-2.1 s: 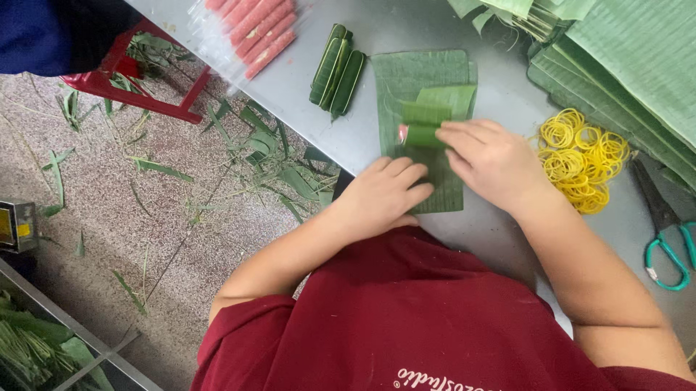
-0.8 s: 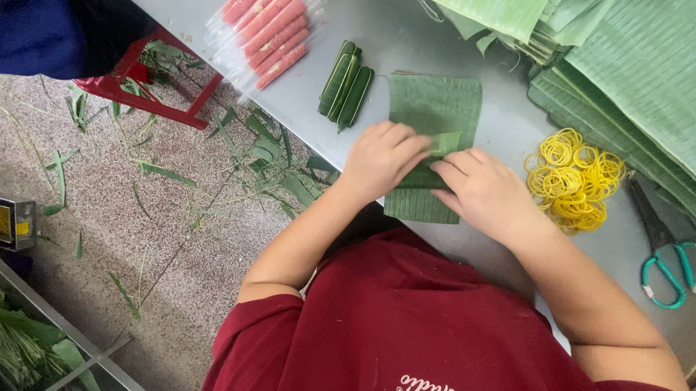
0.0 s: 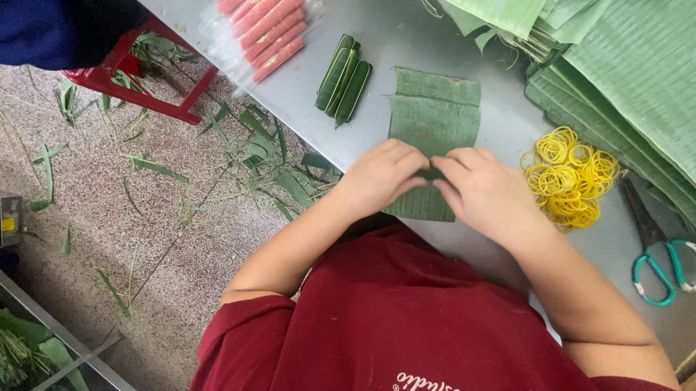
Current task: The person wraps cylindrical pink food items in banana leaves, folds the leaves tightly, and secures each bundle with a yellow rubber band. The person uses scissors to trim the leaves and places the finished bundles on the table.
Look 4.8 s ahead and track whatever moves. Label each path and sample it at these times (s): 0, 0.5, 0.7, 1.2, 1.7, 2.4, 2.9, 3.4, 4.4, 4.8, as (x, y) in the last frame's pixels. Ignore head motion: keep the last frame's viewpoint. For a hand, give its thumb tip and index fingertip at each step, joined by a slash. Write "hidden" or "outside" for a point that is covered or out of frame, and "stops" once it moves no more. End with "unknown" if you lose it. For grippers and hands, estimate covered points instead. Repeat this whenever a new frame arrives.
banana leaf bundle: (428, 171) (431, 149) (427, 132) (417, 155) (461, 171) (459, 193) (444, 163) (461, 198) (447, 184) (421, 156)
yellow rubber band: hidden hidden hidden hidden hidden hidden hidden hidden (468, 173) (424, 184)
left hand: (422, 184)/(423, 165) (420, 163)/(417, 141) (421, 152)/(418, 114) (436, 166)/(436, 138) (434, 212)/(447, 116) (419, 189)/(457, 165) (437, 211)/(436, 138) (430, 214)/(454, 163) (414, 227)/(452, 149) (427, 202)/(410, 118)
right hand: (438, 184)/(438, 164) (441, 163)/(441, 141) (439, 154)/(437, 122) (438, 179)/(446, 132) (440, 200)/(453, 137) (435, 190)/(435, 177) (452, 185)/(453, 147) (465, 171)/(455, 163) (469, 185)/(468, 182) (442, 229)/(446, 228)

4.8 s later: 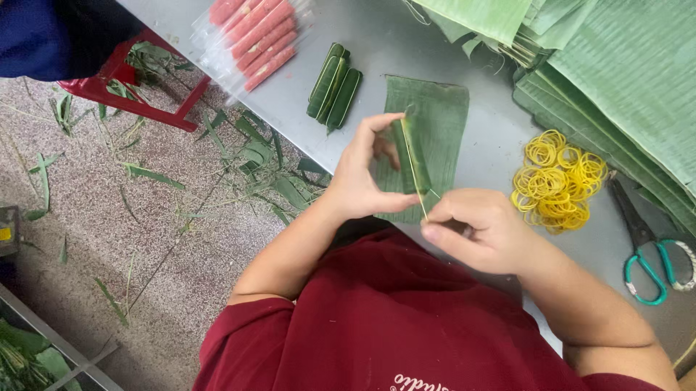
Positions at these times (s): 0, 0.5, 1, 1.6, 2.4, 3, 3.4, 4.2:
banana leaf bundle: (411, 155) (336, 103) (418, 173) (408, 210) (290, 92) stops
light green banana leaf piece: hidden hidden hidden hidden (411, 84) (362, 101) (423, 123) (418, 190)
yellow rubber band: (418, 185) (395, 162) (429, 185) (423, 216) hidden hidden (289, 96) (289, 96)
left hand: (421, 202)/(403, 120) (360, 142)/(347, 84) (441, 204)/(415, 135) (402, 262)/(433, 167) (329, 100)/(338, 73) (344, 112)/(353, 96) (419, 173)/(426, 160) (425, 159)/(436, 154)
right hand: (436, 229)/(440, 228) (457, 226)/(437, 225) (438, 205)/(412, 178) (453, 179)/(427, 188) (450, 137)/(440, 139) (473, 149)/(465, 176) (452, 166)/(469, 135) (429, 208)/(429, 183)

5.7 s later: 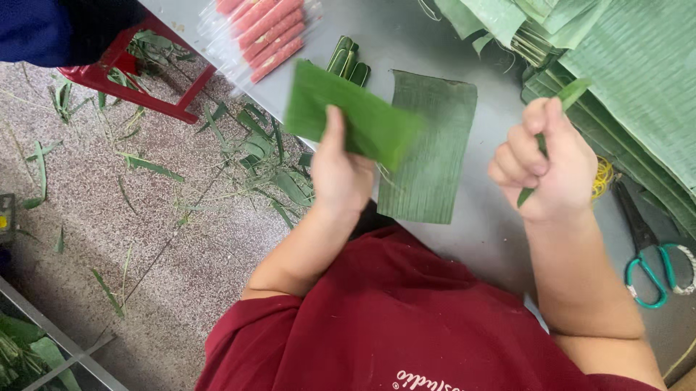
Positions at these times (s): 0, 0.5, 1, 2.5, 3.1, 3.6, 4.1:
light green banana leaf piece: (350, 115) (413, 128) (239, 119) (427, 152) (427, 153) (425, 148) (425, 141)
narrow banana leaf strip: (550, 130) (463, 185) (367, 214) hidden hidden hidden hidden
left hand: (339, 110)/(362, 95) (376, 117)/(381, 99) (237, 120)/(225, 89) (394, 167)/(406, 159) (406, 206)/(410, 176) (411, 184)/(411, 166) (393, 220)/(406, 205)
right hand: (532, 112)/(514, 130) (446, 189)/(449, 202) (404, 208)/(400, 186) (450, 182)/(444, 196) (437, 207)/(432, 178) (432, 182)/(434, 164) (438, 170)/(430, 149)

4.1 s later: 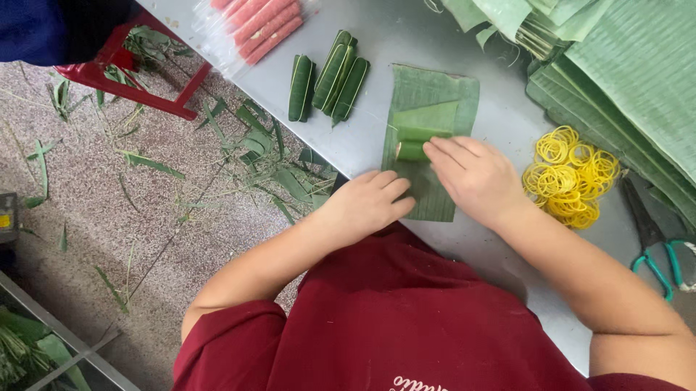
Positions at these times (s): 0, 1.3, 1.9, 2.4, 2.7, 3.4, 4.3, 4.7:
dark banana leaf wrapper: (430, 143) (427, 132) (420, 128) (402, 163) (419, 176) (436, 207) (442, 205) (452, 212)
light green banana leaf piece: (422, 139) (428, 156) hidden hidden hidden hidden hidden hidden
left hand: (390, 220)/(404, 204) (414, 169)/(409, 154) (409, 147)/(411, 116) (423, 171)/(423, 144) (426, 182)/(429, 133) (435, 207)/(445, 166) (423, 238)/(441, 167) (437, 244)/(451, 172)
right hand: (436, 169)/(427, 147) (432, 175)/(428, 153) (431, 148)/(429, 119) (426, 179)/(423, 139) (419, 214)/(414, 166) (430, 215)/(428, 177) (459, 169)/(448, 156) (460, 174)/(454, 174)

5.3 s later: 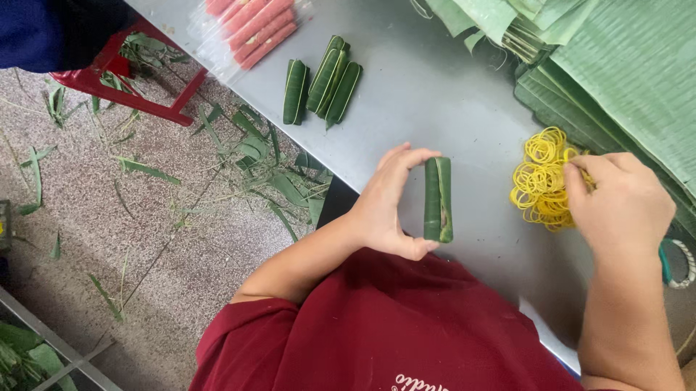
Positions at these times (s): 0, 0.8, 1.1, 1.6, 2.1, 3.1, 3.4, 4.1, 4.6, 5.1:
dark banana leaf wrapper: (438, 200) (451, 220) (423, 159) (408, 175) (435, 160) (308, 84) (306, 66) (297, 69) stops
yellow rubber band: hidden (485, 175) (428, 183) (440, 179) (451, 181) (309, 82) (307, 78) (301, 67) stops
large banana leaf: (636, 75) (636, 75) (636, 75) (636, 75) (636, 75) (632, 60) (593, 63) (489, 69) (615, 64) (494, 85)
stack of banana leaf pieces: hidden hidden hidden hidden hidden hidden hidden hidden (174, 86) (354, 74)
left hand: (433, 243)/(434, 156) (433, 249)/(453, 169) (428, 201)/(419, 127) (431, 191)/(382, 137) (446, 205)/(426, 121) (317, 126)/(298, 71) (350, 98)/(299, 45) (380, 98)/(395, 86) (205, 81)/(213, 82) (389, 103)/(399, 98)
right hand: (570, 164)/(578, 169) (477, 185)/(472, 185) (440, 220)/(441, 215) (503, 182)/(461, 173) (446, 204)/(434, 168) (598, 91)/(606, 74) unknown

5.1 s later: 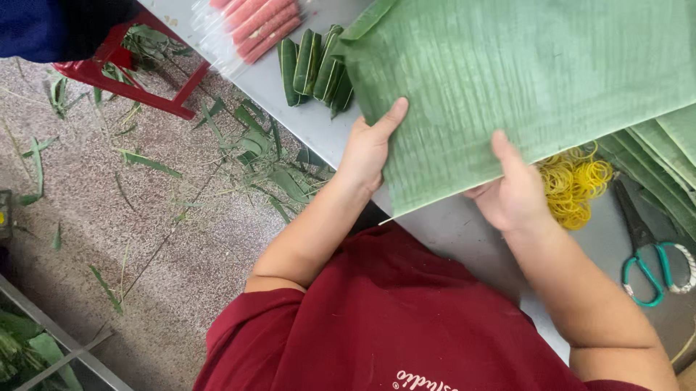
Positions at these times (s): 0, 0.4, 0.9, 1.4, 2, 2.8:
large banana leaf: (511, 87) (601, 65) (483, 92) (611, 71) (437, 100) (517, 98)
stack of banana leaf pieces: (364, 71) (378, 81) (371, 80) (330, 75) (360, 104) (282, 71)
left hand: (400, 101)/(409, 96) (329, 78)/(330, 66) (407, 108)/(411, 91) (305, 82)/(309, 65) (393, 121)/(383, 94) (246, 86)/(260, 53)
right hand: (493, 143)/(470, 137) (563, 133)/(555, 179) (434, 189)/(429, 166) (598, 143)/(578, 188) (516, 161)/(484, 139) (550, 164)/(507, 144)

